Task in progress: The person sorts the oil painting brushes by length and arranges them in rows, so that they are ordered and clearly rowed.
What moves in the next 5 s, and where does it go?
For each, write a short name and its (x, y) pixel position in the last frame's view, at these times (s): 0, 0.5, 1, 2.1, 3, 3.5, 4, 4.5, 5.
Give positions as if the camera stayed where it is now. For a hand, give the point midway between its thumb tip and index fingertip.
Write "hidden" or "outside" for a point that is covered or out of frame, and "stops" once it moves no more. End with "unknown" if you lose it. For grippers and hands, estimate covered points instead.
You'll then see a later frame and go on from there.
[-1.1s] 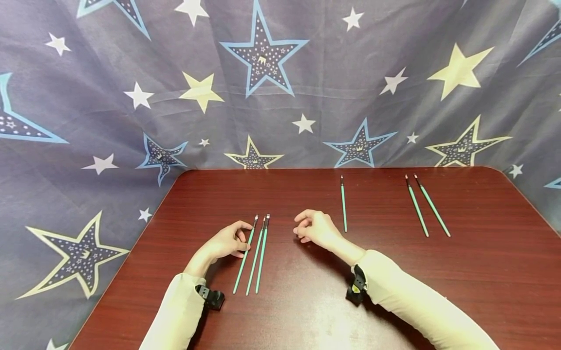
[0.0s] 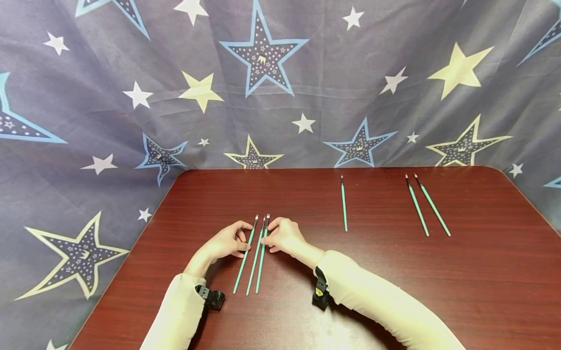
teal flat-tip paintbrush: (263, 254) (263, 254) (268, 253) (270, 255) (286, 248) (307, 239) (332, 226) (349, 214) (358, 207)
right hand: (259, 235) (258, 236) (262, 236) (263, 239) (275, 228) (296, 219) (322, 207) (340, 197) (349, 191)

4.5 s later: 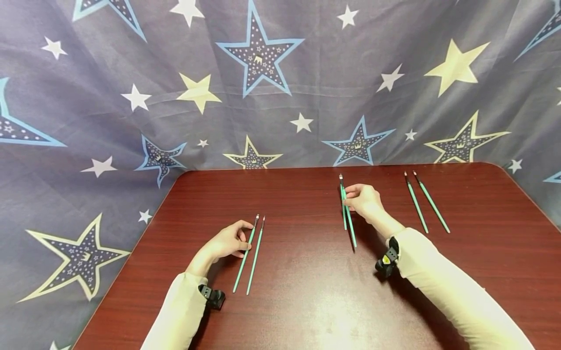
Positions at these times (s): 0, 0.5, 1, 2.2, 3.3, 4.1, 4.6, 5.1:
teal flat-tip paintbrush: (348, 213) (357, 206) (356, 202) stops
teal rounded-tip paintbrush: (246, 253) (246, 253) (246, 253) (246, 253) (240, 250) (257, 234) (273, 225) (291, 219)
left hand: (248, 236) (248, 236) (248, 236) (247, 237) (242, 231) (256, 216) (271, 207) (288, 200)
right hand: (338, 196) (348, 190) (347, 188) stops

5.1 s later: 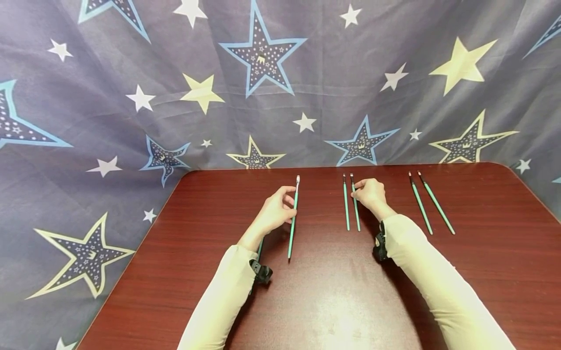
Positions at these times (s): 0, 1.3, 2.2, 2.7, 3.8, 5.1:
teal rounded-tip paintbrush: (294, 219) (328, 204) (336, 200) stops
left hand: (290, 200) (323, 187) (329, 185) (330, 187) (331, 188) (323, 195)

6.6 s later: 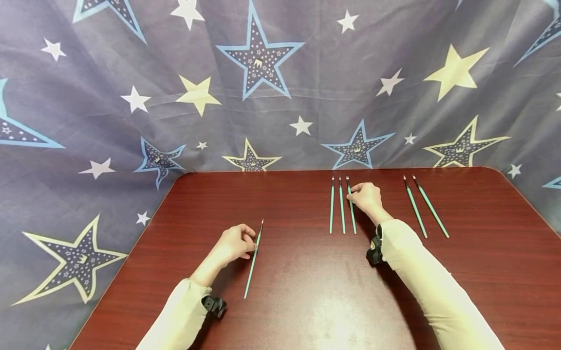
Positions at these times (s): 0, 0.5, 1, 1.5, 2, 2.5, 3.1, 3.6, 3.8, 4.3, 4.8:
teal fine-tip paintbrush: (254, 259) (254, 259) (254, 259) (252, 256) (253, 250) (263, 234) (278, 217) (282, 207) stops
left hand: (251, 241) (254, 246) (253, 246) (249, 243) (251, 236) (261, 222) (275, 204) (278, 197) stops

